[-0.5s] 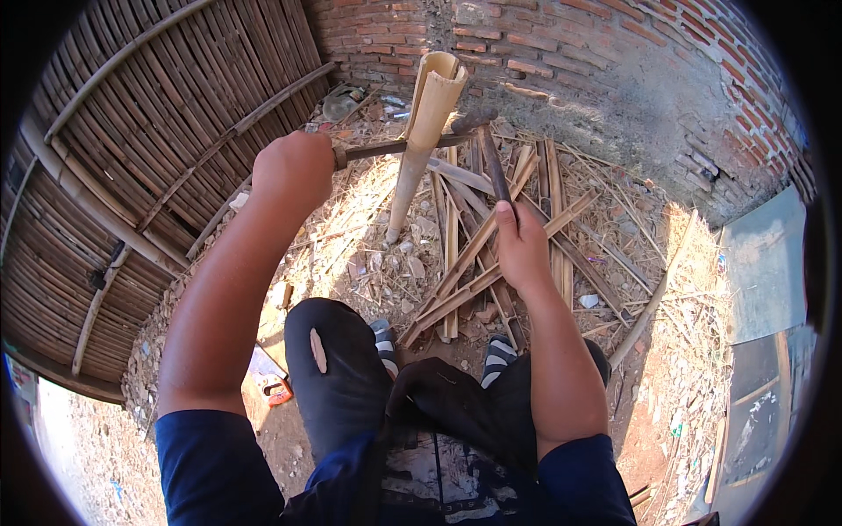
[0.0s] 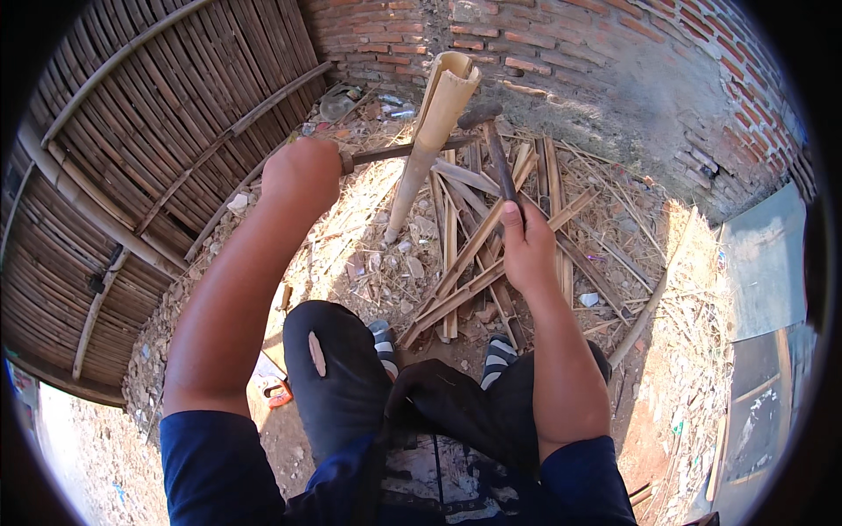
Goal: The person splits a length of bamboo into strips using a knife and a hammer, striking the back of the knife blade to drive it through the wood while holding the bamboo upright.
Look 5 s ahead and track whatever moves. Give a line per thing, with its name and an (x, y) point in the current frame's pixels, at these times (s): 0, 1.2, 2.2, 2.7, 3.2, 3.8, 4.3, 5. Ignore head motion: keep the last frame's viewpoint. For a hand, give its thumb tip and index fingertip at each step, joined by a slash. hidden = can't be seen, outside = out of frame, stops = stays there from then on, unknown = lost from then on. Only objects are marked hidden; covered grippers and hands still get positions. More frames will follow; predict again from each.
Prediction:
bamboo pole: (425, 149) (416, 152) (397, 149) (392, 148) (393, 149) (404, 147) stops
long knife: (388, 153) (379, 155) (361, 165) (360, 164) (362, 166) (374, 165) stops
hammer: (500, 162) (477, 170) (461, 184) (533, 144) (528, 145) (474, 170) (457, 175) (458, 180)
left hand: (317, 176)/(320, 167) (312, 181)/(314, 176) (302, 189)/(304, 182) (296, 192)/(298, 183) (300, 194)/(301, 187) (311, 193)/(310, 187) (306, 195)/(307, 190) (314, 192)/(312, 185)
right hand: (509, 202)/(509, 217) (493, 207)/(499, 217) (471, 219)/(481, 227) (498, 195)/(494, 202) (495, 196)/(494, 203) (477, 206)/(484, 218) (466, 211)/(475, 220) (464, 210)/(472, 223)

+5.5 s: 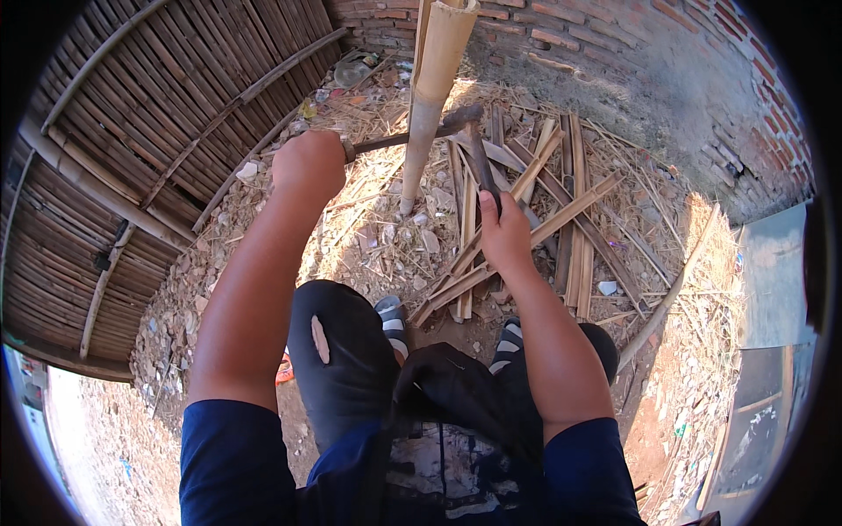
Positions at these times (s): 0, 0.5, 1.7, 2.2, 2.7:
bamboo pole: (425, 116) (390, 101) (330, 125) (288, 145) (342, 148)
long knife: (388, 139) (361, 134) (317, 160) (296, 182) (342, 186)
hammer: (482, 159) (553, 134) (565, 132) (564, 135) (570, 142)
left hand: (327, 162)/(323, 153) (303, 163)/(293, 149) (268, 202)/(261, 182) (249, 231)/(244, 210) (285, 227)/(276, 204)
right hand: (485, 191)/(492, 204) (545, 171)/(532, 189) (555, 167)/(542, 187) (555, 169)/(536, 184) (558, 167)/(543, 185)

